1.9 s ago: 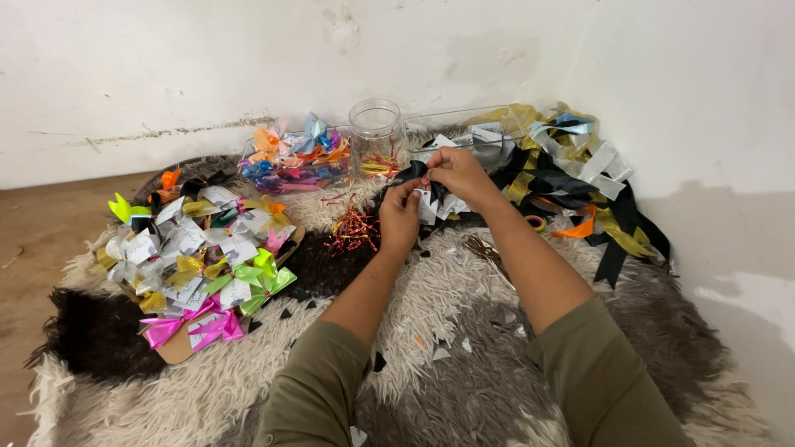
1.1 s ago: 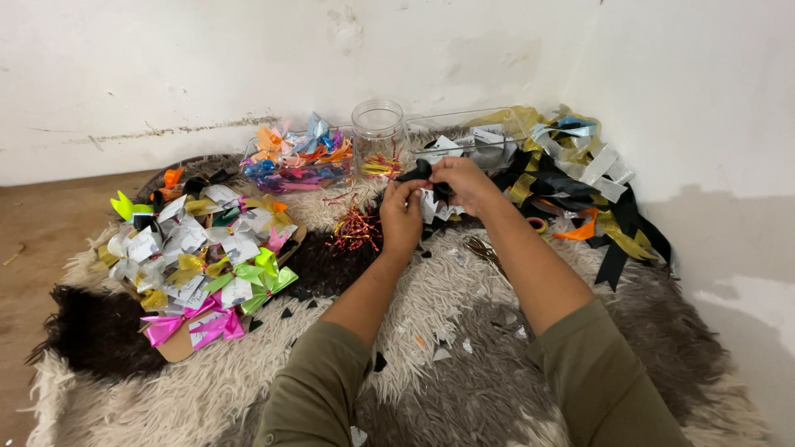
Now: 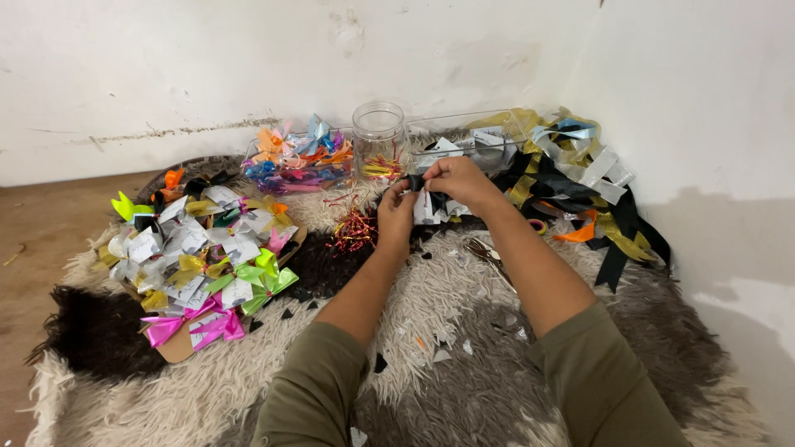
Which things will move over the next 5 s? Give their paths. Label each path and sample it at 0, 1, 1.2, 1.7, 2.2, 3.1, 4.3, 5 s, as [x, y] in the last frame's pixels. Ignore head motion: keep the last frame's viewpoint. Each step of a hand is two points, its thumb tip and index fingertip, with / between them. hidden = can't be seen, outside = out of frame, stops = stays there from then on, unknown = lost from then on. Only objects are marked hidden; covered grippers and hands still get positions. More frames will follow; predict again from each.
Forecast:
left hand: [415, 190]/[409, 184] [408, 186]/[412, 198] [400, 180]/[404, 194] [420, 195]/[416, 190] [418, 195]/[417, 192] [415, 190]/[413, 194] [417, 190]/[410, 191] [421, 196]/[419, 198]

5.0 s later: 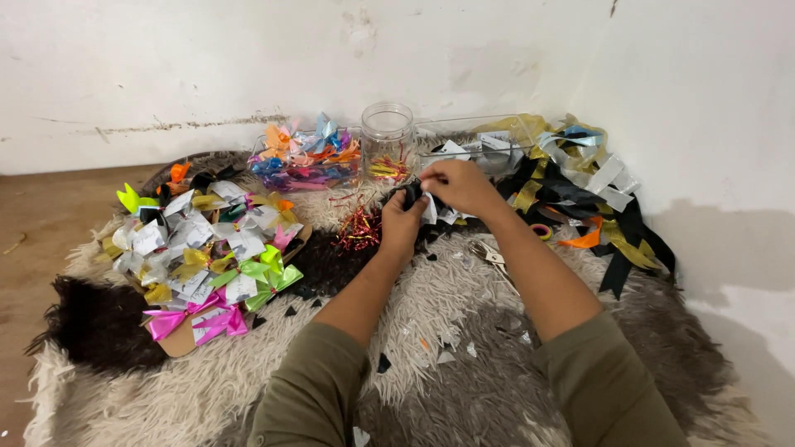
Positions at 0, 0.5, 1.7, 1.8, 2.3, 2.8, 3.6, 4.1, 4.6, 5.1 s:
black ribbon bow with white tag: [414, 195] [412, 192] [258, 155] [226, 168] [229, 189] [218, 191] stops
black ribbon strip: hidden hidden hidden hidden hidden hidden hidden [450, 191] [433, 192] [423, 195]
left hand: [427, 197]/[424, 199] [423, 197]/[424, 199] [247, 166]/[239, 140] [219, 183]/[200, 151] [215, 191]/[203, 178] [435, 233]/[439, 228] [458, 252]/[458, 246] [431, 203]/[422, 174] [430, 207]/[430, 207] [421, 199]/[428, 202]
right hand: [426, 186]/[425, 182] [426, 181]/[425, 189] [447, 193]/[447, 192] [446, 193]/[446, 193] [445, 194]/[446, 192] [452, 192]/[451, 189] [559, 155]/[556, 156] [451, 160]/[439, 174] [446, 183]/[434, 154] [428, 212]/[426, 187]

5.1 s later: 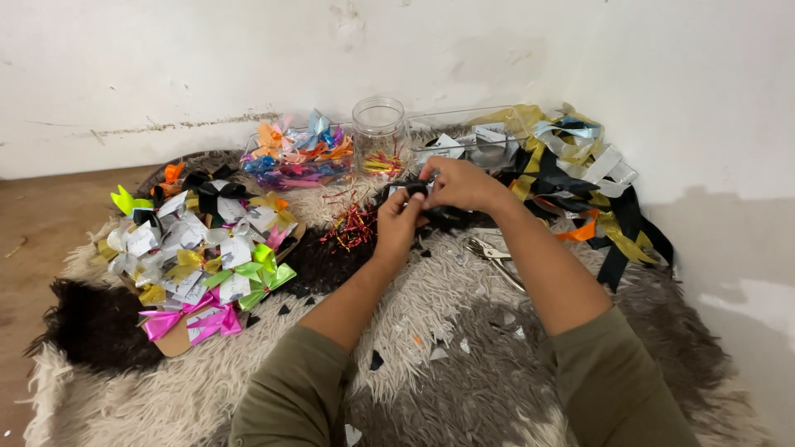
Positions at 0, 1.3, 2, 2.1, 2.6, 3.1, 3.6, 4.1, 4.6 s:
black ribbon strip: [420, 191] [423, 166] [420, 172] [415, 176] stops
left hand: [419, 195]/[425, 199] [413, 194]/[396, 200] [412, 196]/[411, 189] [413, 198]/[413, 191] [413, 198]/[411, 193] [406, 197]/[411, 187] stops
right hand: [425, 208]/[424, 184] [435, 166]/[436, 164] [440, 174]/[440, 172] [432, 180]/[432, 178] [419, 180]/[422, 177] [422, 174]/[426, 177] [423, 174]/[426, 175] [429, 177]/[432, 176] [425, 209]/[426, 197]

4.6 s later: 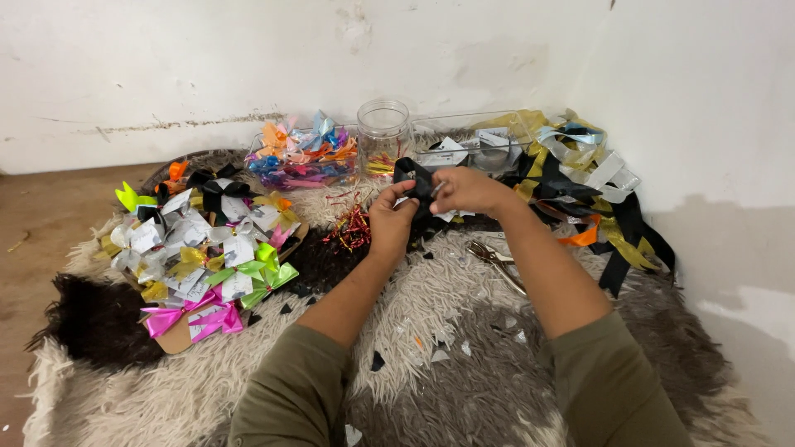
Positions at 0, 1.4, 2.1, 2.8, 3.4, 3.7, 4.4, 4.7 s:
black ribbon strip: [416, 178] [417, 177] [412, 184] [434, 197] stops
left hand: [419, 202]/[412, 182] [421, 199]/[400, 181] [425, 198]/[417, 205] [443, 217]/[439, 220] [430, 210]/[430, 207] [435, 215]/[433, 211] stops
right hand: [427, 209]/[428, 197] [431, 191]/[435, 194] [433, 197]/[433, 195] [439, 168]/[430, 169] [448, 199]/[445, 188] [441, 186]/[441, 185] [438, 182]/[432, 180] [436, 188]/[431, 187]

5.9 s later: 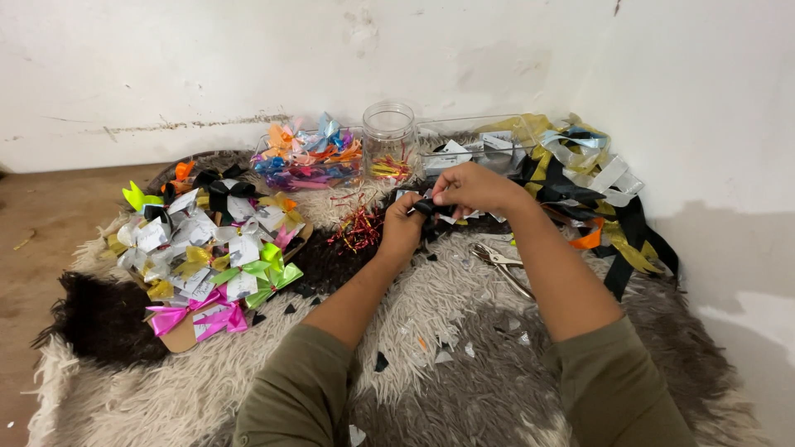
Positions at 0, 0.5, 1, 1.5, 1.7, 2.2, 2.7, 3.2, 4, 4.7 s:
left hand: [428, 206]/[428, 213] [428, 204]/[426, 210] [418, 200]/[415, 207] [430, 202]/[428, 214] [431, 203]/[428, 215] [429, 203]/[428, 212] [431, 204]/[429, 216] [432, 202]/[423, 199] [436, 209]/[428, 207] [425, 202]/[423, 197]
right hand: [438, 200]/[438, 199] [441, 190]/[438, 189] [434, 199]/[437, 198] [439, 181]/[442, 190] [434, 182]/[441, 193] [436, 191]/[436, 197] [436, 192]/[436, 200] [433, 196]/[437, 203] [435, 193]/[441, 202] [454, 163]/[442, 174]

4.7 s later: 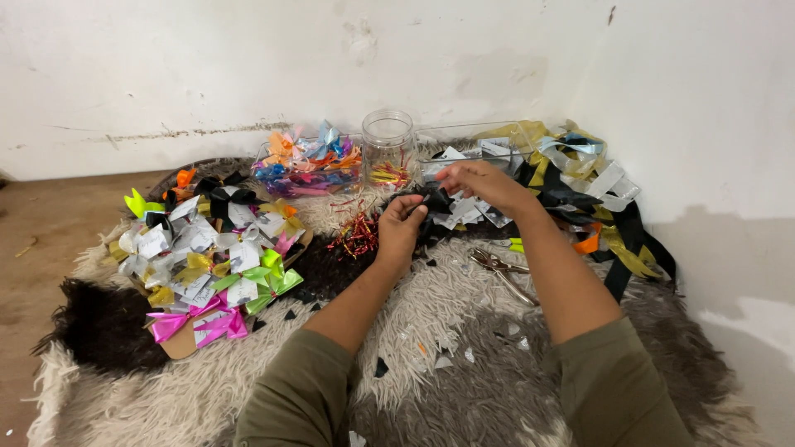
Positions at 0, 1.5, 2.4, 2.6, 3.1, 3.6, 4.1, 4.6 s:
black ribbon strip: [431, 201] [430, 203] [447, 224] [448, 224] hidden hidden hidden hidden
left hand: [424, 206]/[422, 201] [424, 211]/[421, 207] [441, 222]/[437, 218] [439, 221]/[434, 216] [380, 263]/[376, 261] [382, 281]/[377, 281] [448, 214]/[441, 217] [444, 214]/[438, 219]
right hand: [452, 168]/[441, 178] [455, 164]/[451, 173] [373, 214]/[369, 220] [367, 210]/[355, 209] [368, 201]/[365, 201] [381, 200]/[384, 204] [370, 216]/[378, 218] [401, 198]/[402, 191]

